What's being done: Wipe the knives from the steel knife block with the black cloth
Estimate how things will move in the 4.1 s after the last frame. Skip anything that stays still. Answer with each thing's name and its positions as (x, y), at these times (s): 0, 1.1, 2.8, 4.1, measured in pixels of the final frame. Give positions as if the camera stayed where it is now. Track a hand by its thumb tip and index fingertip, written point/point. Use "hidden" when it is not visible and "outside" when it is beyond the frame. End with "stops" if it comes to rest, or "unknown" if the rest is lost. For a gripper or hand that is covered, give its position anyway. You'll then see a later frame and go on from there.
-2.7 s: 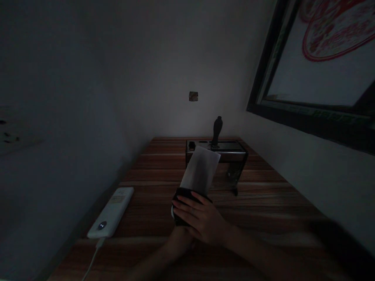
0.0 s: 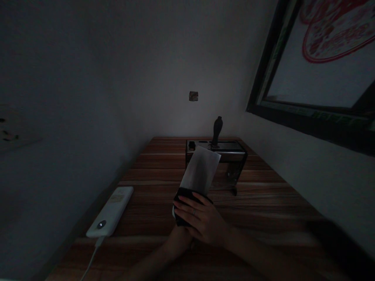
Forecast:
black cloth: (191, 206) (202, 159) (192, 204) (205, 152)
right hand: (187, 228)/(175, 213) (199, 173)/(190, 160) (187, 226)/(175, 209) (201, 166)/(193, 152)

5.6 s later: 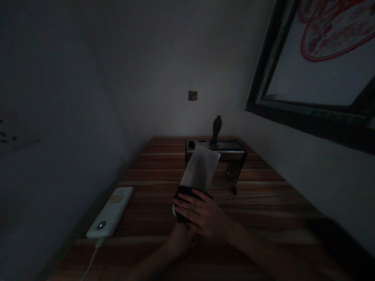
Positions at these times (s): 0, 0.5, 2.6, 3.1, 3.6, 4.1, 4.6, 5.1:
black cloth: (191, 204) (199, 174) (191, 204) (196, 186) (202, 160) (204, 149) (230, 164) (236, 203)
left hand: (200, 219)/(200, 228) (205, 217)/(201, 218) unknown
right hand: (188, 224)/(175, 210) (194, 189)/(184, 176) (187, 226)/(174, 211) (190, 203)/(180, 189) (198, 174)/(189, 161) (201, 162)/(193, 149) (235, 162)/(229, 152) (247, 194)/(243, 190)

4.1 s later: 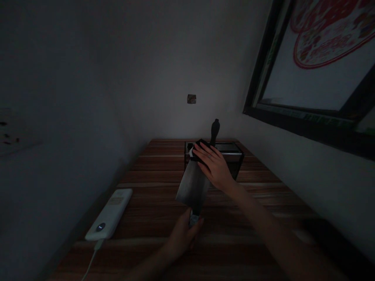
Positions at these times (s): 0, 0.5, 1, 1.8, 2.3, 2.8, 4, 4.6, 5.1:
steel cleaver: (195, 183) (196, 182) (192, 179) (191, 176) (203, 177) (203, 173) (207, 172) (207, 171) (207, 175)
black cloth: (203, 151) (228, 166) (233, 204) (238, 203) (242, 200) (241, 201) (200, 195) (201, 194) (211, 169)
left hand: (205, 218)/(199, 222) (204, 219)/(199, 222) (200, 215)/(195, 220) (185, 203)/(184, 198) (192, 204)/(188, 202) (197, 202)/(194, 199) (191, 206)/(195, 200) (192, 209)/(195, 202) (196, 200)/(197, 199)
right hand: (199, 163)/(192, 151) (232, 163)/(227, 154) (244, 195)/(241, 191) (248, 191)/(243, 188) (252, 189)/(244, 187) (247, 192)/(243, 187) (198, 210)/(185, 201) (196, 209)/(186, 198) (204, 182)/(194, 171)

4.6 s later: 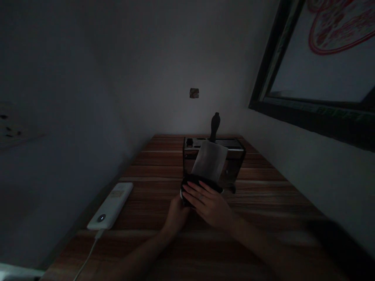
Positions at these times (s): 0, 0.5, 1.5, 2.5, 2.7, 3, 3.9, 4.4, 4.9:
steel cleaver: (207, 167) (206, 171) (205, 175) (207, 169) (207, 168) (205, 174) (206, 174) (207, 169) (207, 169)
black cloth: (199, 190) (210, 165) (210, 165) (199, 191) (202, 184) (208, 166) (210, 164) (199, 193) (198, 192)
left hand: (190, 205)/(193, 198) (194, 197)/(195, 195) (194, 197)/(195, 195) (189, 208)/(193, 200) (190, 203)/(194, 198) (193, 198)/(195, 198) (194, 199)/(195, 199) (188, 210)/(193, 200) (190, 210)/(194, 199)
right hand: (194, 205)/(183, 194) (202, 178)/(192, 167) (203, 178)/(192, 166) (193, 206)/(181, 195) (195, 198)/(184, 187) (201, 177)/(190, 166) (204, 177)/(193, 165) (192, 209)/(181, 197) (193, 208)/(181, 196)

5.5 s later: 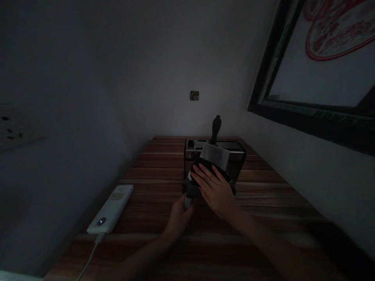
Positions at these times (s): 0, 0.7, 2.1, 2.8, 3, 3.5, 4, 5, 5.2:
black cloth: (209, 174) (214, 149) (201, 195) (207, 180) (210, 170) (213, 148) (211, 166) (200, 196) (201, 194)
left hand: (195, 202)/(197, 199) (196, 200)/(196, 202) (190, 213)/(195, 202) (194, 203)/(197, 197) (195, 201)/(197, 199) (196, 200)/(196, 202) (196, 200)/(196, 201) (190, 214)/(196, 202) (192, 212)/(196, 201)
right hand: (203, 186)/(191, 174) (208, 160)/(199, 149) (194, 211)/(183, 199) (201, 192)/(189, 180) (204, 182)/(192, 171) (209, 160)/(199, 149) (204, 177)/(193, 168) (193, 212)/(183, 198) (195, 209)/(184, 196)

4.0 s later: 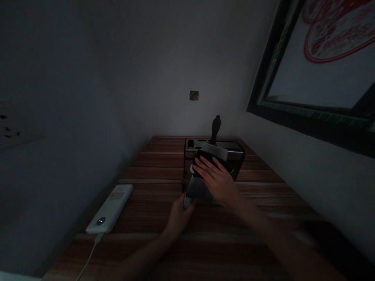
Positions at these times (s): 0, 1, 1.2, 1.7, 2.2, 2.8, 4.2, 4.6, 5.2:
black cloth: (211, 165) (200, 195) (201, 193) (206, 178) (212, 154) (210, 162) (202, 185) (208, 169) (211, 148)
left hand: (195, 200)/(196, 201) (189, 213)/(195, 201) (191, 211)/(196, 201) (193, 203)/(196, 199) (196, 200)/(195, 202) (194, 200)/(196, 201) (191, 205)/(195, 199) (195, 201)/(196, 201) (195, 201)/(194, 204)
right hand: (204, 177)/(193, 167) (193, 211)/(183, 198) (195, 209)/(184, 196) (199, 191)/(188, 179) (203, 167)/(196, 152) (203, 174)/(193, 161) (196, 198)/(185, 186) (200, 182)/(191, 168) (205, 161)/(198, 146)

